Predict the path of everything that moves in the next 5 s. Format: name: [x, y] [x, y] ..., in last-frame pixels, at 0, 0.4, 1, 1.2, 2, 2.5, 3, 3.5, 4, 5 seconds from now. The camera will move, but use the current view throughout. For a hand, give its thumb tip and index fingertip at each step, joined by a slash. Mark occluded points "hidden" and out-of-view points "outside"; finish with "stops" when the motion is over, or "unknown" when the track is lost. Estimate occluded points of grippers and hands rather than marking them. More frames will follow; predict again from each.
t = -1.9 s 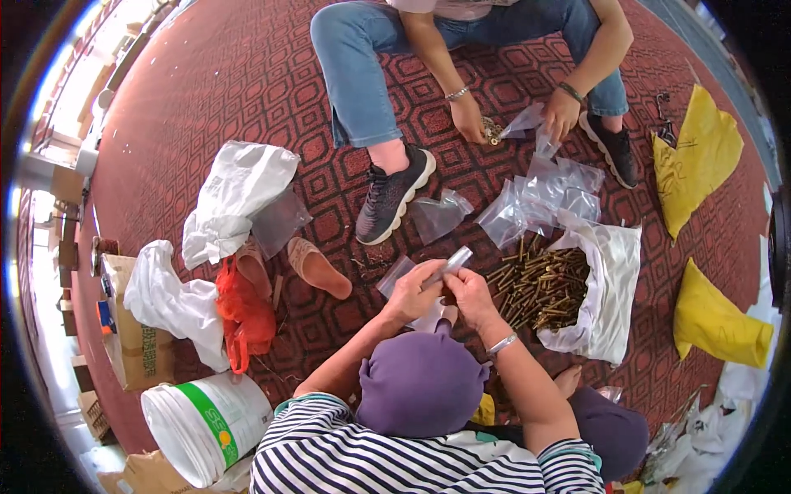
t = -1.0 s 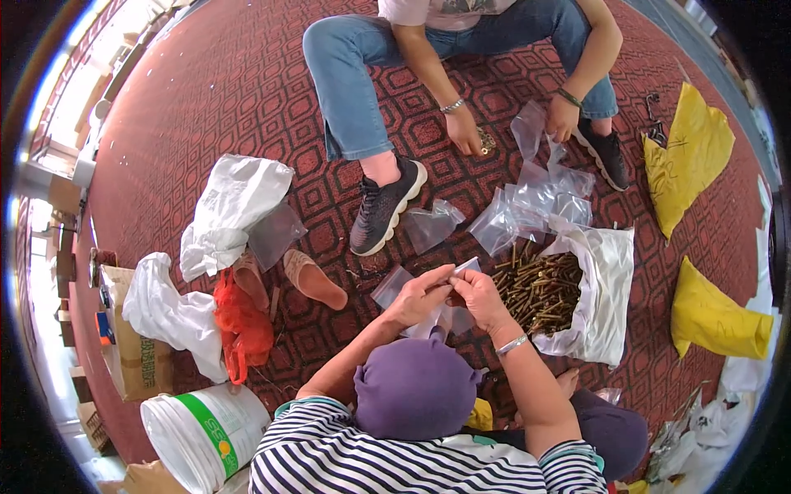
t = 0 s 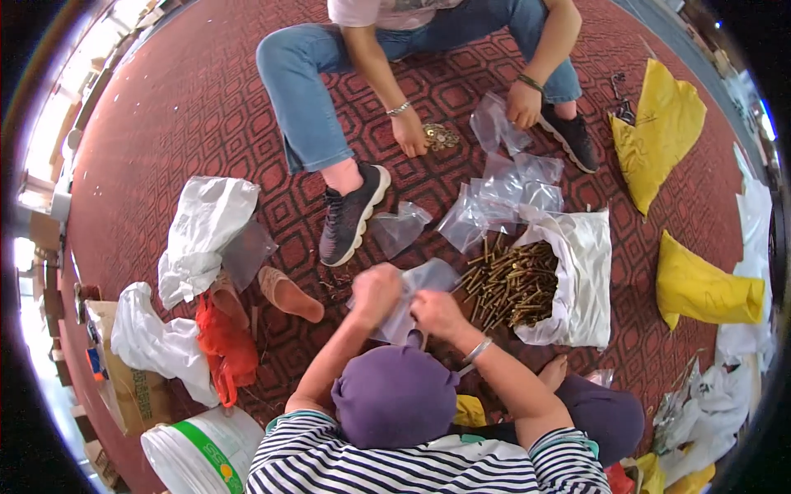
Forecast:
clear zip bag: [430, 278] [441, 242] [448, 255] stops
clear zip bag: hidden [380, 315] [387, 312] [394, 303] [407, 295] [425, 263] [410, 300] [428, 293] [451, 278] [458, 257]
clear zip bag: hidden hidden hidden hidden [365, 321] [352, 309] [352, 309] [352, 309] [352, 309] hidden
left hand: [392, 283]/[386, 284] [363, 294]/[360, 293] [381, 304]/[381, 311] [372, 295]/[374, 309] [348, 294]/[341, 300] [422, 286]/[423, 285] [416, 279]/[421, 288] [432, 287]/[430, 292] [443, 285]/[441, 287] [421, 257]/[416, 253]
right hand: [413, 300]/[417, 305] [436, 266]/[430, 277] [424, 287]/[418, 290] [420, 293]/[412, 298] [431, 289]/[432, 291] [437, 269]/[437, 273] [430, 278]/[421, 281] [439, 286]/[436, 294] [446, 276]/[446, 283] [466, 269]/[466, 278]

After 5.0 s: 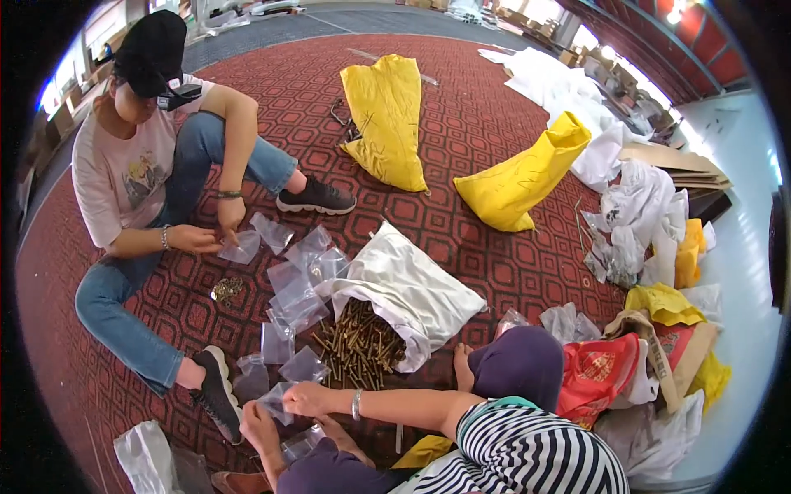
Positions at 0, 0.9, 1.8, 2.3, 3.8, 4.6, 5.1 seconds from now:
clear zip bag: [277, 403] [281, 392] [245, 380] [245, 380] [245, 380] hidden hidden
clear zip bag: hidden hidden [286, 414] [310, 420] [294, 433] [269, 380] [269, 380]
clear zip bag: hidden hidden hidden hidden hidden outside [277, 474]
left hand: [266, 415]/[263, 414] [300, 444]/[301, 446] [279, 438]/[261, 423] [289, 434]/[275, 414] [278, 430]/[279, 436] outside/[294, 487] [256, 472]/[260, 468]
right hand: [288, 406]/[298, 408] [302, 417]/[307, 421] [288, 424]/[290, 428] [287, 422]/[287, 426] [289, 433]/[298, 434] [301, 429]/[305, 434] [273, 451]/[271, 452]

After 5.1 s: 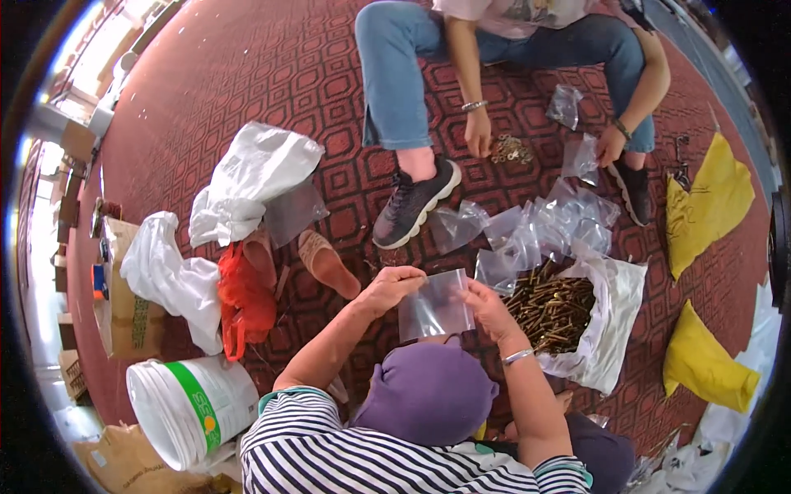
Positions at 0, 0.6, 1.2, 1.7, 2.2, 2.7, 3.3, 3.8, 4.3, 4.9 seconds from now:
clear zip bag: [497, 268] hidden hidden hidden hidden hidden hidden hidden hidden [538, 225]
clear zip bag: [435, 305] [512, 330] [521, 378] [544, 374] [553, 362] [559, 335] [561, 366] [588, 363] [641, 347] [603, 334]
left hand: [419, 282]/[425, 283] [512, 349]/[519, 325] [541, 376]/[558, 337] [561, 362]/[564, 355] [559, 347]/[551, 350] [551, 329]/[539, 324] [568, 356]/[564, 342] [568, 341]/[568, 325] [562, 303]/[564, 297] [542, 260]/[555, 249]
right hand: [468, 290]/[459, 286] [521, 309]/[512, 311] [548, 360]/[536, 359] [562, 349]/[550, 348] [565, 346]/[552, 349] [569, 332]/[552, 343] [582, 367]/[577, 365] [598, 402]/[604, 396] [649, 357]/[653, 340] [613, 353]/[615, 336]

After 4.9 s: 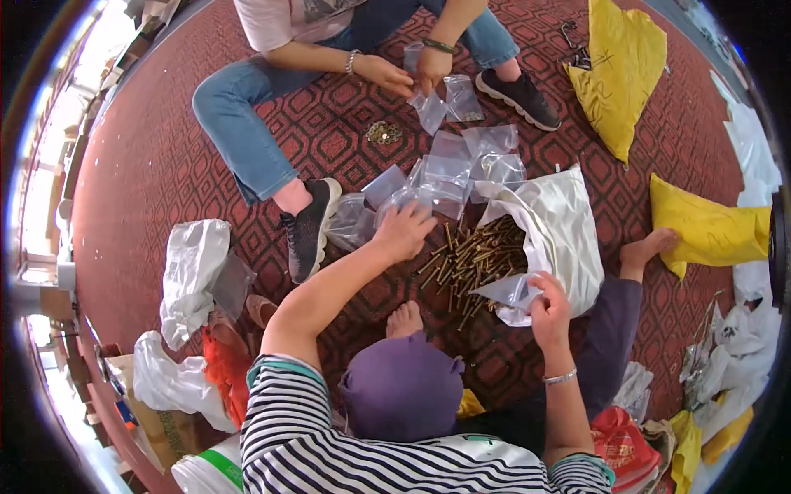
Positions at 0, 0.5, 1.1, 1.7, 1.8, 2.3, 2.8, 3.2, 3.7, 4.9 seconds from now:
clear zip bag: [402, 207] [380, 240] [371, 250] stops
clear zip bag: [509, 291] [486, 312] [475, 289] [465, 322] [464, 322] [465, 315] [460, 318] [442, 325] stops
handful of brass screws: hidden hidden hidden [410, 256] [415, 246] [421, 245] [442, 238] [436, 243] [419, 246] [410, 271]
clear zip bag: [384, 186] [364, 205] [363, 213] stops
left hand: [419, 241]/[426, 224] [384, 240]/[378, 210] [435, 245]/[426, 240] [410, 234]/[416, 232] [412, 225]/[418, 224] [424, 227]/[427, 231] [450, 242]/[440, 244] [439, 246]/[433, 247] [427, 237]/[427, 246] [407, 252]/[419, 248]
right hand: [534, 307]/[526, 288] [518, 319]/[507, 302] [501, 304]/[496, 286] [490, 331]/[481, 314] [490, 331]/[482, 315] [491, 322]/[483, 305] [488, 326]/[478, 310] [467, 332]/[458, 316] [465, 330]/[456, 316] [460, 332]/[449, 319]

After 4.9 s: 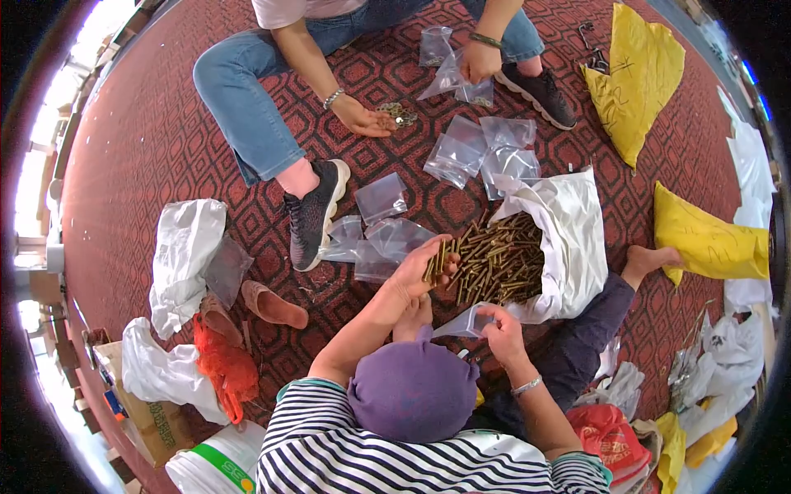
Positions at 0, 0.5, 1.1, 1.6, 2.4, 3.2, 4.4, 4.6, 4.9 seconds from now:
clear zip bag: [398, 240] [398, 240] [398, 240] [398, 240] [398, 240] [398, 240] [424, 245] [419, 233] [406, 244]
clear zip bag: [465, 322] [464, 323] [462, 322] [468, 317] [460, 279] [444, 273] [449, 216] [415, 189] [364, 183]
handful of brass screws: [439, 263] [438, 260] [433, 248] [440, 263] [436, 261] [444, 272] [447, 222] [412, 193] [364, 192]
clear zip bag: [381, 198] [381, 198] [381, 198] [381, 198] [381, 198] [381, 198] [423, 203] [432, 205] [444, 207]
left hand: [437, 243]/[449, 239] [449, 258]/[437, 256] [445, 239]/[444, 244] [440, 259]/[432, 254] [468, 265]/[479, 252] [413, 228]/[413, 208] [429, 242]/[430, 220] [438, 270]/[442, 247] [406, 281]/[400, 251]
right hand: [489, 329]/[478, 315] [493, 328]/[483, 315] [489, 325]/[479, 312] [493, 320]/[483, 306] [479, 289]/[475, 259] [445, 284]/[440, 254] [429, 232]/[421, 202] [394, 198]/[393, 176] [391, 194]/[392, 179]

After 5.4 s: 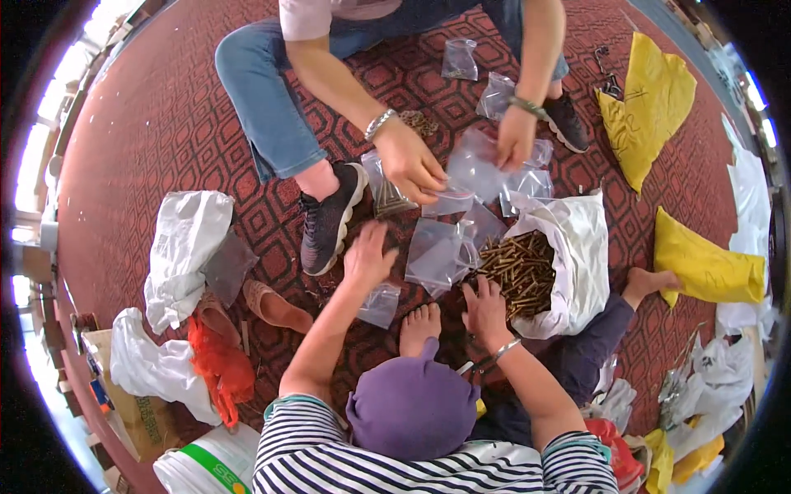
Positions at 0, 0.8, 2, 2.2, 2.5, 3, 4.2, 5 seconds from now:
clear zip bag: hidden [432, 250] [504, 339] [504, 336] [508, 342] [500, 346] [492, 356] [489, 363]
clear zip bag: hidden hidden [441, 264] [466, 254] [482, 266] [456, 246] hidden hidden
left hand: [392, 252]/[384, 226] [430, 282]/[425, 240] [429, 262]/[412, 236] [456, 264]/[446, 234] [461, 280]/[462, 255] [473, 280]/[479, 264] [470, 281]/[472, 277] [470, 272]/[478, 265]
right hand: [474, 301]/[474, 287] [432, 278]/[448, 238] [512, 352]/[516, 333] [516, 350]/[519, 333] [519, 347]/[520, 334] [512, 351]/[510, 345] [510, 366]/[505, 363] [499, 371]/[493, 363]

